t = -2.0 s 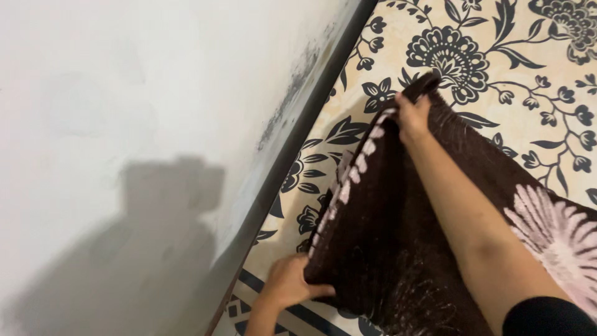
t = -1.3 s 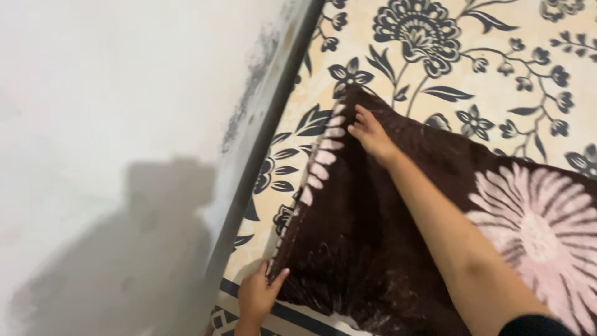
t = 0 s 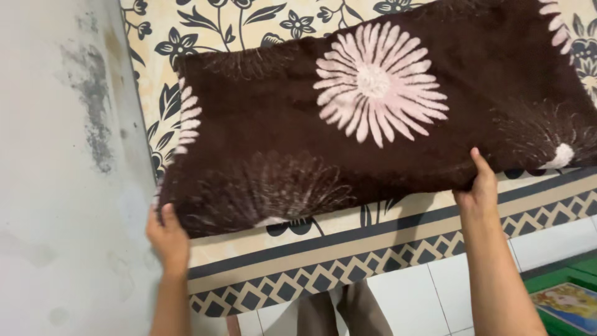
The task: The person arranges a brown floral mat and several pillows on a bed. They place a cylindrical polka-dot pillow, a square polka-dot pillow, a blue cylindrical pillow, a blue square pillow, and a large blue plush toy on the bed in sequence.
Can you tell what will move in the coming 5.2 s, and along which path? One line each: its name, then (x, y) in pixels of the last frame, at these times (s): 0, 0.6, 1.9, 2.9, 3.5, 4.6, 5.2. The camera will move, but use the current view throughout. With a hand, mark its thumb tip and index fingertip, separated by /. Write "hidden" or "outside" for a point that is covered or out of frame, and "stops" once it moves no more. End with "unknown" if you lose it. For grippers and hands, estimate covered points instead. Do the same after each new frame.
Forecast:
brown floral mat: (375, 107) (379, 111) (406, 80) (357, 80) (377, 67) (396, 48) (386, 65)
left hand: (170, 207)/(170, 204) (381, 210)/(380, 177) (457, 88)/(448, 59) (385, 1)/outside (466, 37)/(459, 15) (530, 80)/(526, 54) (275, 94)/(254, 83)
right hand: (466, 154)/(461, 148) (550, 148)/(530, 146) (541, 68)/(546, 43) (492, 0)/outside (465, 34)/(467, 16) (571, 74)/(592, 63) unknown

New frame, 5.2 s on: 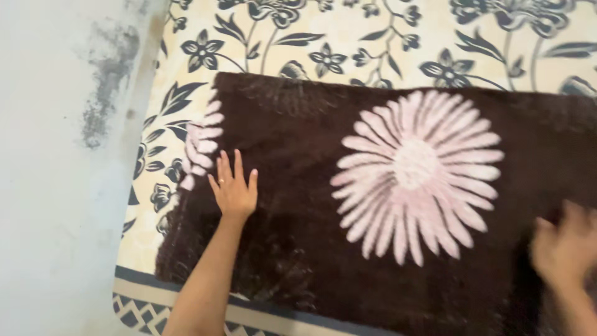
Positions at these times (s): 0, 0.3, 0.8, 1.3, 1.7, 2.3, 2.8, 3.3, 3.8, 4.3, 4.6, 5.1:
brown floral mat: (414, 191) (409, 202) (389, 177) (387, 199) (357, 216) (341, 213) (360, 210) (361, 204) (387, 211) (443, 213) (456, 170) (456, 170)
left hand: (259, 173)/(237, 151) (226, 122)/(201, 115) (202, 95)/(195, 95) (258, 167)/(245, 140) (192, 220)/(169, 206) (173, 228)/(166, 228) (178, 262)/(175, 270) (162, 240)/(167, 243) (172, 260)/(161, 262) (194, 264)/(170, 251) (303, 226)/(291, 196) (314, 242)/(304, 212)

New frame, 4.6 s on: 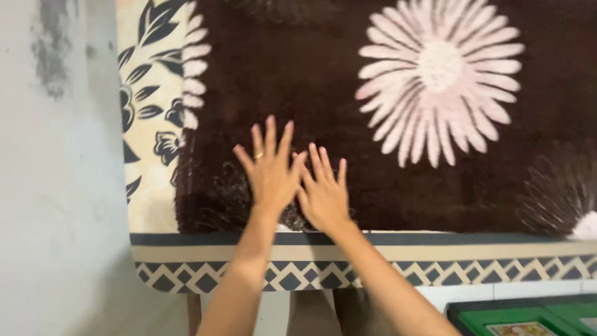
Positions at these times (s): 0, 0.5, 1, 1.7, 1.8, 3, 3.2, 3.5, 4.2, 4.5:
left hand: (298, 155)/(281, 123) (311, 175)/(296, 143) (367, 181)/(355, 146) (258, 96)/(234, 74) (249, 89)/(222, 70) (297, 28)/(283, 5) outside (317, 45)/(305, 15) (505, 155)/(495, 118) outside
right hand: (305, 182)/(310, 151) (465, 180)/(492, 167) (389, 172)/(395, 142) (301, 40)/(320, 16) (281, 26)/outside (350, 20)/(362, 1) outside (374, 50)/(374, 27) outside outside

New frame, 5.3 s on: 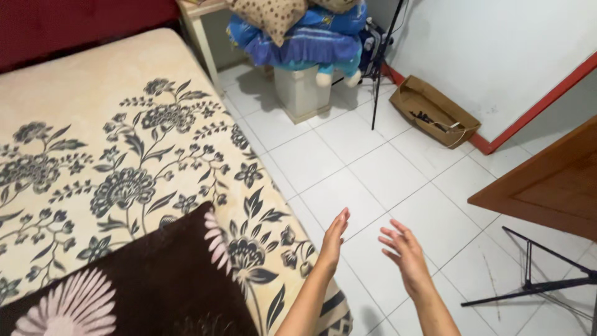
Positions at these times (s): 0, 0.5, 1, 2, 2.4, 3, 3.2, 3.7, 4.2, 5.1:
cylindrical polka-dot pillow: (334, 5) (334, 5) (334, 5) outside outside outside outside (161, 51) (136, 73) (120, 72)
left hand: (342, 217)/(346, 209) (418, 113)/(419, 117) (364, 41)/(365, 48) outside outside outside outside (165, 63)/(167, 70) (132, 64)/(118, 67) (124, 83)/(105, 78)
right hand: (395, 232)/(391, 221) (465, 113)/(453, 112) (409, 29)/(403, 29) outside outside outside outside outside (146, 49)/(132, 46) (131, 49)/(114, 46)

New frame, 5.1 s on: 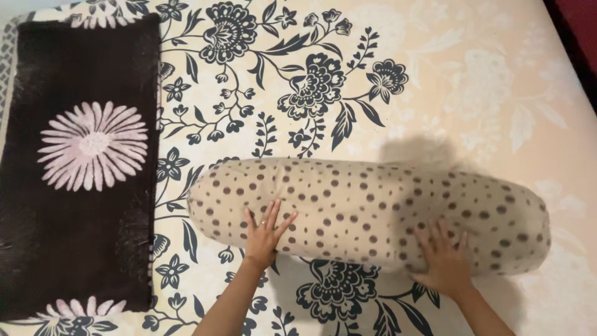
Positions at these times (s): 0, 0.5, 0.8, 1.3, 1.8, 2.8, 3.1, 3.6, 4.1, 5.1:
cylindrical polka-dot pillow: (366, 213) (354, 207) (355, 217) (347, 195) (349, 189) (348, 246) (331, 212) (328, 200) (315, 284) (307, 244)
left hand: (281, 243)/(297, 209) (267, 185)/(269, 160) (331, 228)/(316, 199) (317, 257)/(311, 203) (241, 218)/(248, 202) (314, 265)/(301, 236) (284, 198)/(283, 184) (237, 234)/(238, 208) (236, 288)/(225, 260) (222, 317)/(212, 276)
right hand: (409, 257)/(414, 221) (437, 199)/(435, 163) (345, 223)/(347, 199) (367, 240)/(370, 196) (442, 213)/(438, 193) (322, 256)/(326, 230) (316, 197)/(323, 183) (371, 218)/(364, 197) (286, 284)/(296, 258) (337, 267)/(336, 224)

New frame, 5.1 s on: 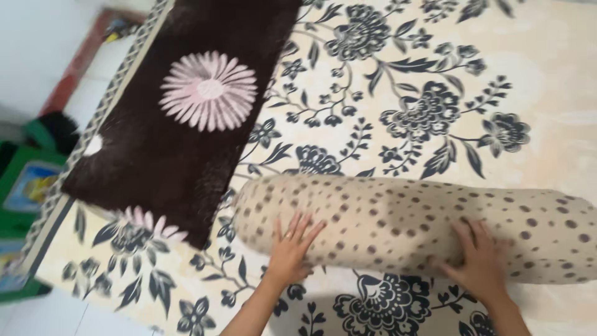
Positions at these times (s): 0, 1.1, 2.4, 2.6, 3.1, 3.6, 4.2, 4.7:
cylindrical polka-dot pillow: (418, 229) (391, 214) (393, 205) (406, 189) (427, 50) (412, 57) stops
left hand: (315, 260)/(322, 222) (341, 225)/(336, 191) (286, 178)/(290, 175) (288, 151)/(290, 150) (299, 62)/(303, 55) (319, 190)/(317, 178) (366, 309)/(361, 282) outside
right hand: (435, 262)/(449, 222) (488, 250)/(519, 227) (519, 233)/(516, 210) (552, 186)/(556, 168) (566, 98)/(583, 57) (490, 213)/(517, 192) (445, 290)/(472, 273) outside

